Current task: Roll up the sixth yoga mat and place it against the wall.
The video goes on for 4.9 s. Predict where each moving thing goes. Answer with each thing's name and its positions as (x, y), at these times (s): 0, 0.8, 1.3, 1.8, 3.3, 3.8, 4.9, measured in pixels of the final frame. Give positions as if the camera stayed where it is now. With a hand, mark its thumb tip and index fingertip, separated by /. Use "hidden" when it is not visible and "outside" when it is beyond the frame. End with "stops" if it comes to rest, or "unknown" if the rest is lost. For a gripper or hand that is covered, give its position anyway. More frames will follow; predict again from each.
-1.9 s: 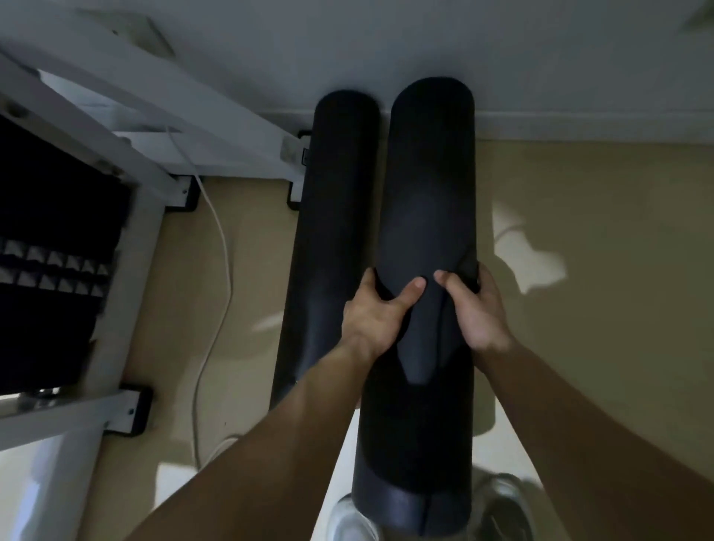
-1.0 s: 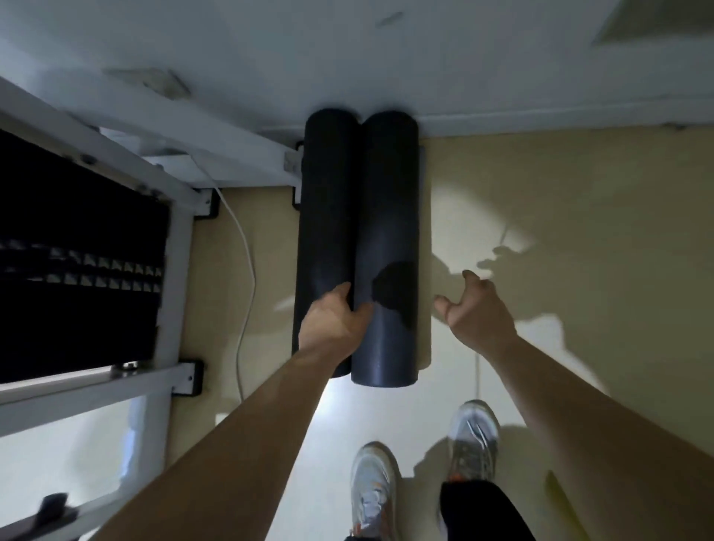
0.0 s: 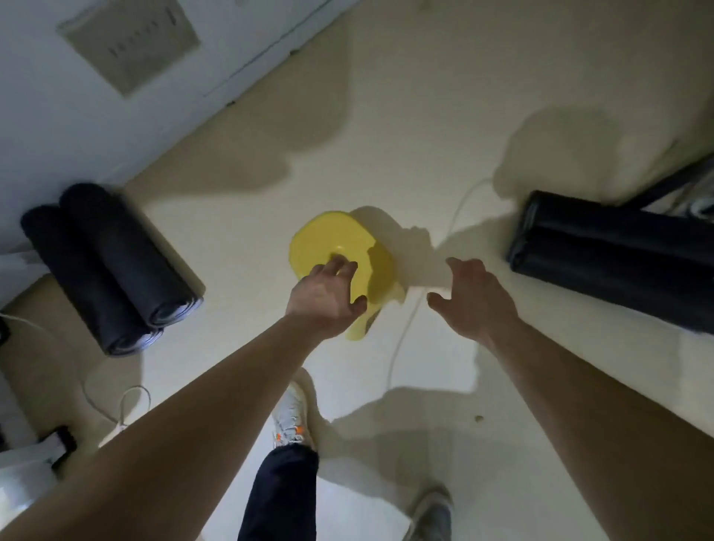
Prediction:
black rolled yoga mat: (619, 279) (619, 279) (620, 282) (616, 283) (601, 304) (564, 310) (174, 306)
left hand: (365, 294)/(355, 260) (608, 286)/(590, 262) (564, 245)/(532, 235) (572, 245)/(530, 228) (634, 294)/(605, 277) (625, 293)/(573, 285) (68, 300)/(81, 305)
right hand: (427, 292)/(451, 262) (704, 328)/outside outside (705, 300)/outside (637, 297)/(622, 308) (626, 292)/(617, 297) (75, 284)/(120, 269)

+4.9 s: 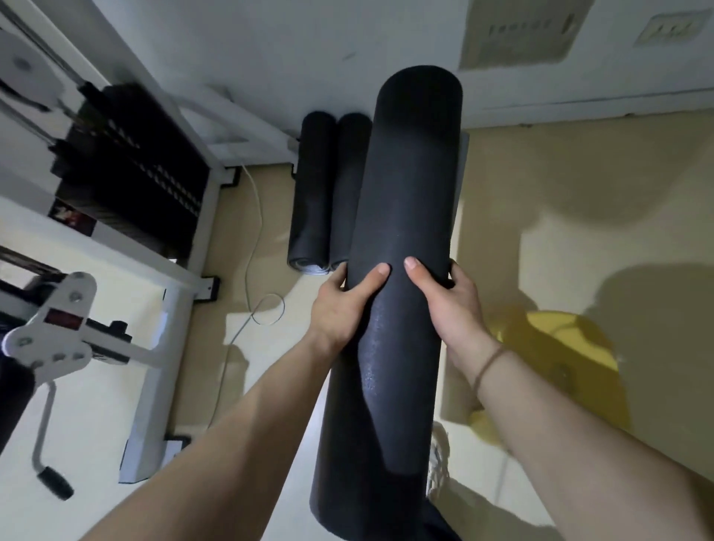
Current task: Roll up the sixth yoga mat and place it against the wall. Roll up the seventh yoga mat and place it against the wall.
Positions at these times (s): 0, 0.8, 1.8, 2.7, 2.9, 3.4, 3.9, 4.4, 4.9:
black rolled yoga mat: (396, 296) (411, 216) (386, 216) stops
left hand: (390, 269)/(376, 268) (400, 170)/(387, 186) (398, 177)/(386, 166) outside outside outside outside outside outside
right hand: (407, 261)/(422, 257) (407, 180)/(412, 183) (430, 182)/(448, 177) outside outside outside outside outside outside

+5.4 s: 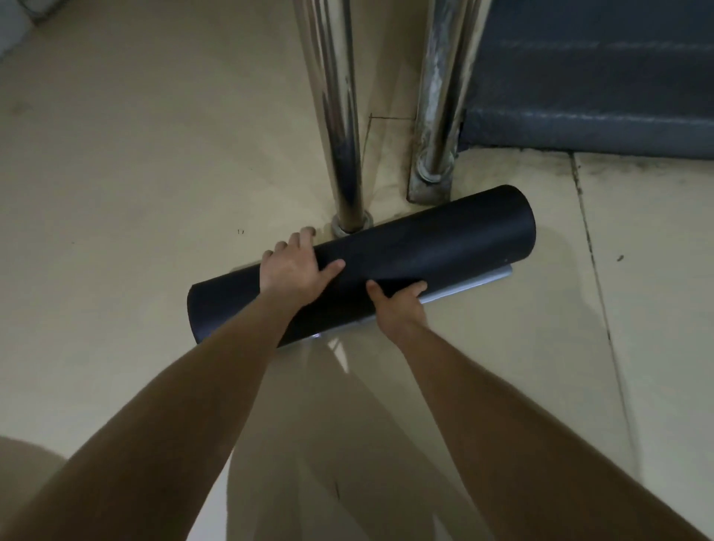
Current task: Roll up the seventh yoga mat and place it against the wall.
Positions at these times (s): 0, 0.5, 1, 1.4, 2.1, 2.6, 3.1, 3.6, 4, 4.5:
black rolled yoga mat: (363, 265) (355, 324) (354, 356) outside hidden hidden outside outside outside hidden
left hand: (344, 260)/(313, 238) (361, 314)/(322, 306) (349, 361)/(321, 339) outside unknown
right hand: (372, 282)/(426, 284) (365, 298)/(416, 313) (350, 347)/(372, 366) outside unknown

